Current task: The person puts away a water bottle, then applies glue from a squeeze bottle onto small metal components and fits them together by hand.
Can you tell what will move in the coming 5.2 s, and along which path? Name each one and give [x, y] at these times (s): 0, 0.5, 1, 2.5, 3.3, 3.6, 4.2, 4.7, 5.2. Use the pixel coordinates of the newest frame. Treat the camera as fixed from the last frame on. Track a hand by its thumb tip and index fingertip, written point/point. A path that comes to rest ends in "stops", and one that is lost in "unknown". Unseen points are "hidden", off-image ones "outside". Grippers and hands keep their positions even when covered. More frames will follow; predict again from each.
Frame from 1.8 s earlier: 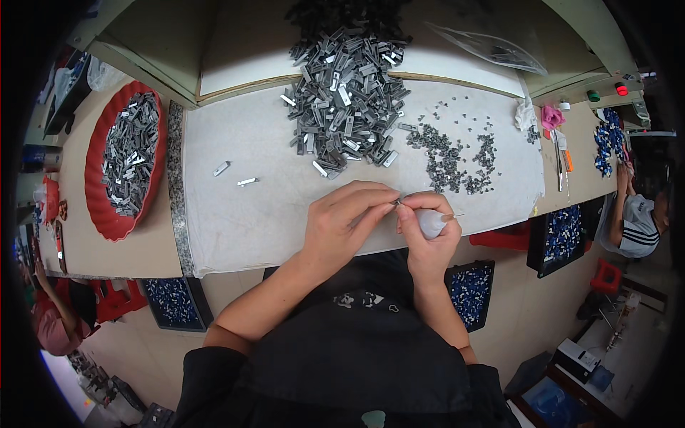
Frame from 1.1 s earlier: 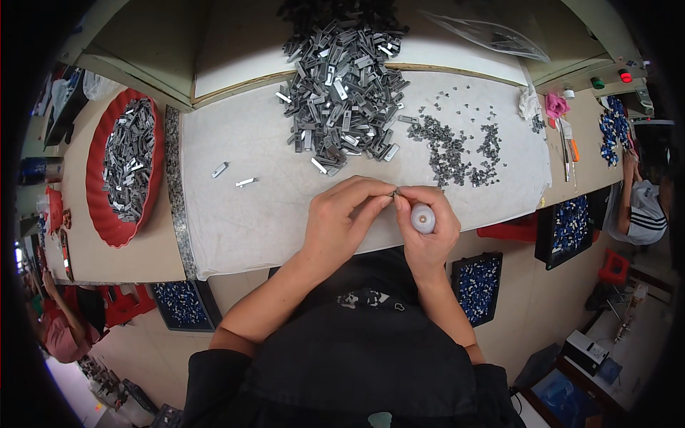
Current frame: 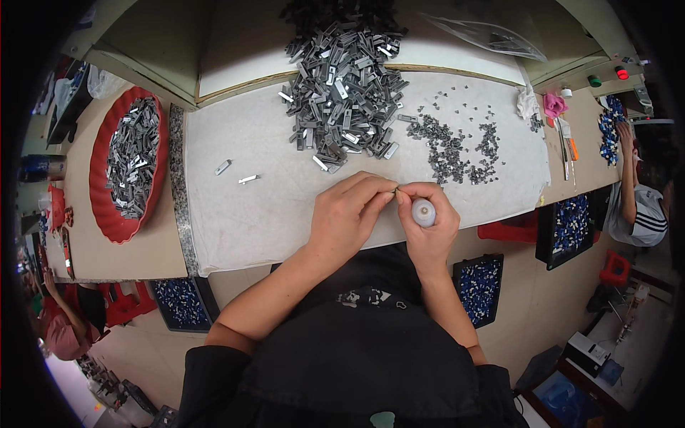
translucent glue squeeze bottle: [424, 212] [435, 207] [434, 207] [430, 210] [438, 200] [437, 200] [440, 215] [434, 217] [440, 216]

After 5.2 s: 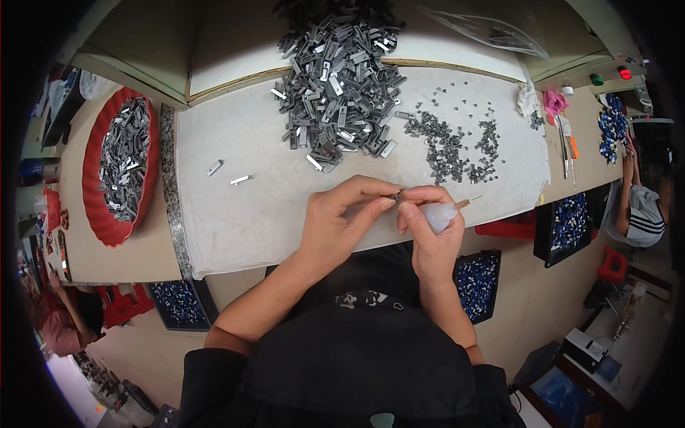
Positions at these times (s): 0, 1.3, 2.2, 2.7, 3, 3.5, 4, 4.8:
translucent glue squeeze bottle: [439, 216] [438, 210] [437, 214] [432, 216] [441, 220] [454, 212] [455, 217] [432, 215]
rectangular metal shell: [394, 197] [391, 198] [396, 215] [394, 219] [397, 224] [244, 176] [220, 175] [220, 175]
rectangular metal shell: [314, 162] [314, 162] [314, 162] [314, 162] [314, 162] [314, 162] [318, 168] [390, 209]
left hand: [387, 202]/[392, 191] [381, 207]/[388, 194] [391, 224]/[391, 213] [387, 230]/[385, 223] [394, 226]/[399, 212] [244, 180]/[241, 168] [312, 173]/[314, 163] [392, 217]/[405, 200]
right hand: [403, 207]/[408, 198] [403, 203]/[404, 198] [405, 217]/[404, 216] [401, 222]/[403, 223] [408, 224]/[407, 223] [423, 207]/[425, 205] [422, 211]/[426, 209] [405, 214]/[400, 202]

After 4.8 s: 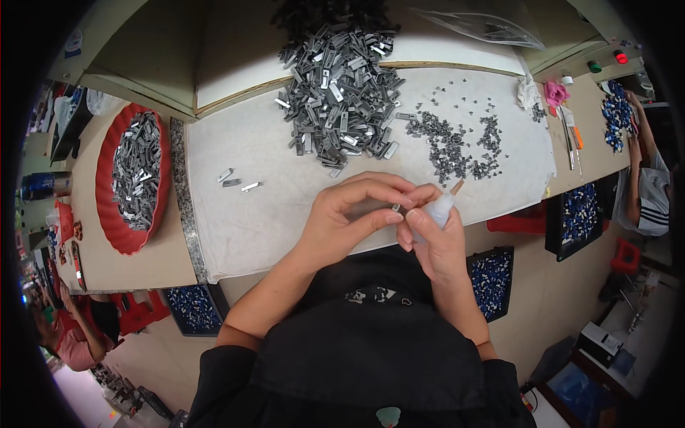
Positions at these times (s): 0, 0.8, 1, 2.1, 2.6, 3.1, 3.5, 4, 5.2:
translucent glue squeeze bottle: [437, 212] [468, 245] [458, 249] [454, 251] [455, 253] [453, 256] [454, 256] [452, 255] [495, 105]
left hand: [396, 216]/[408, 199] [383, 208]/[389, 190] stops
right hand: [410, 212]/[405, 201] [448, 256]/[483, 232] [429, 266]/[469, 239] [423, 266]/[462, 240] [423, 265]/[464, 244] [423, 268]/[461, 246] [421, 266]/[461, 247] [421, 267]/[461, 245] [482, 104]/[488, 97]

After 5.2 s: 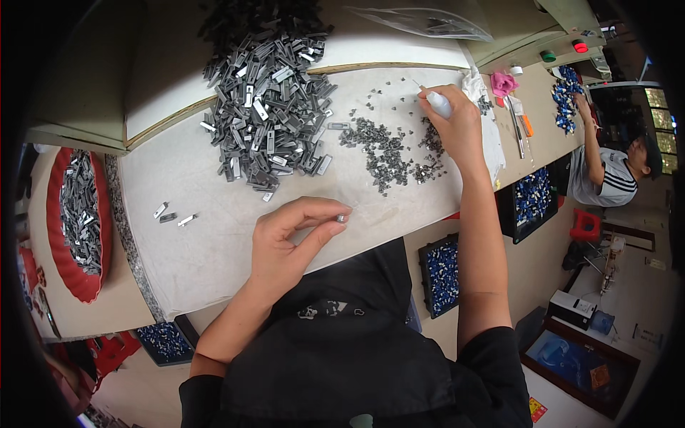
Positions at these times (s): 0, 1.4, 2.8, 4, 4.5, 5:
translucent glue squeeze bottle: [438, 103] [396, 204] [399, 234] [404, 226] [396, 225] [394, 226]
rectangular metal shell: [340, 218] [355, 233] [354, 225] [355, 217] [351, 217] [349, 221]
left hand: [333, 228]/[339, 210] [351, 247]/[358, 228] [347, 231]/[353, 215] [341, 221]/[349, 211] [339, 221]/[346, 211] [338, 226]/[347, 215]
right hand: [424, 102]/[430, 95] [360, 187]/[367, 186] [365, 226]/[369, 221] [366, 221]/[368, 216] [360, 219]/[362, 214] [356, 222]/[359, 218]

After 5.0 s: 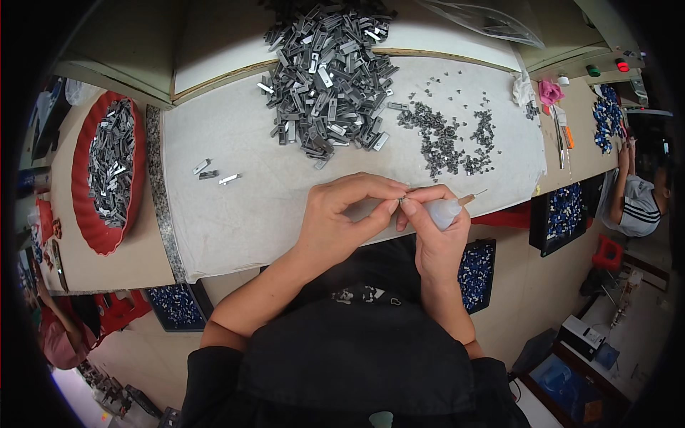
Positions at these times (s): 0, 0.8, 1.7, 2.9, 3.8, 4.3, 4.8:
translucent glue squeeze bottle: [443, 212] [443, 206] [448, 218] [448, 221] [447, 229] [443, 225] [427, 217]
rectangular metal shell: [399, 200] [396, 197] [401, 210] [400, 204] [399, 211] [399, 210] [367, 205]
left hand: [388, 204]/[399, 194] [385, 201]/[395, 189] [390, 208]/[396, 201] [391, 207]/[395, 193] [383, 206]/[392, 203] [387, 211]/[393, 203] [349, 203]/[352, 192]
right hand: [406, 203]/[409, 199] [407, 199]/[409, 194] [411, 209]/[407, 206] [410, 210]/[413, 204] [408, 214]/[411, 209] [406, 211]/[408, 203] [393, 209]/[395, 202]

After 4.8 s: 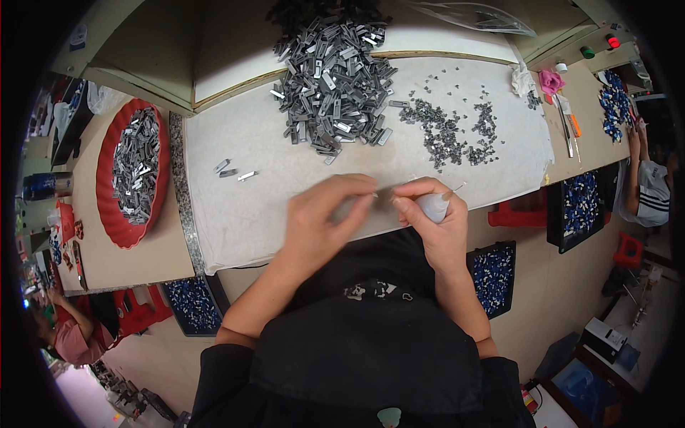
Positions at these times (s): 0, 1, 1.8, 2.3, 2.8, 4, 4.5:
translucent glue squeeze bottle: [433, 207] [461, 211] [475, 236] [460, 244] [456, 244] [475, 243] [530, 130]
rectangular metal shell: [375, 196] [251, 184] stops
rectangular metal shell: [383, 136] [393, 157] [391, 184] [394, 185] hidden [393, 187] [385, 183]
left hand: [358, 195]/[360, 184] [387, 166]/[387, 157] [386, 193]/[392, 179] [389, 195]/[396, 179] unknown
right hand: [400, 200]/[401, 194] [451, 219]/[456, 183] [450, 255]/[495, 226] [426, 260]/[472, 233] [423, 264]/[468, 233] [438, 249]/[486, 230] [513, 127]/[522, 119]

